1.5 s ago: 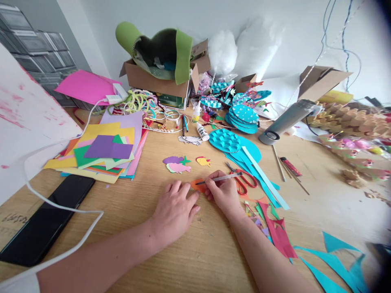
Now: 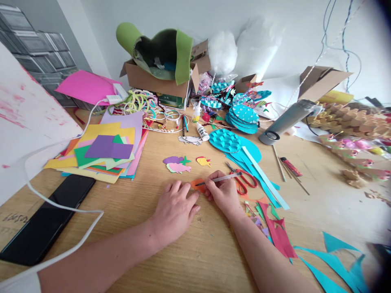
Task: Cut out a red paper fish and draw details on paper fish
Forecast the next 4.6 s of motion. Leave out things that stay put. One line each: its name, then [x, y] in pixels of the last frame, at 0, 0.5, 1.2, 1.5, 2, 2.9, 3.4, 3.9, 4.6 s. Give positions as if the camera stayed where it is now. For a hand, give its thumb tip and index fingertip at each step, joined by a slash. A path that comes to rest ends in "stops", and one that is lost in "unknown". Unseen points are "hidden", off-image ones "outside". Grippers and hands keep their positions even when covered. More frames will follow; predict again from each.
thin gray pen with black tip: [218, 179] [217, 179] [217, 179] [217, 179] [217, 179] [234, 178] [226, 177] [219, 177] [218, 177]
right hand: [204, 180]/[208, 183] [204, 181]/[208, 183] [204, 182]/[207, 184] [204, 181]/[207, 184] [203, 181]/[206, 184] [218, 172]/[221, 179] [210, 173]/[213, 178] [203, 177]/[207, 180] [202, 177]/[206, 180]

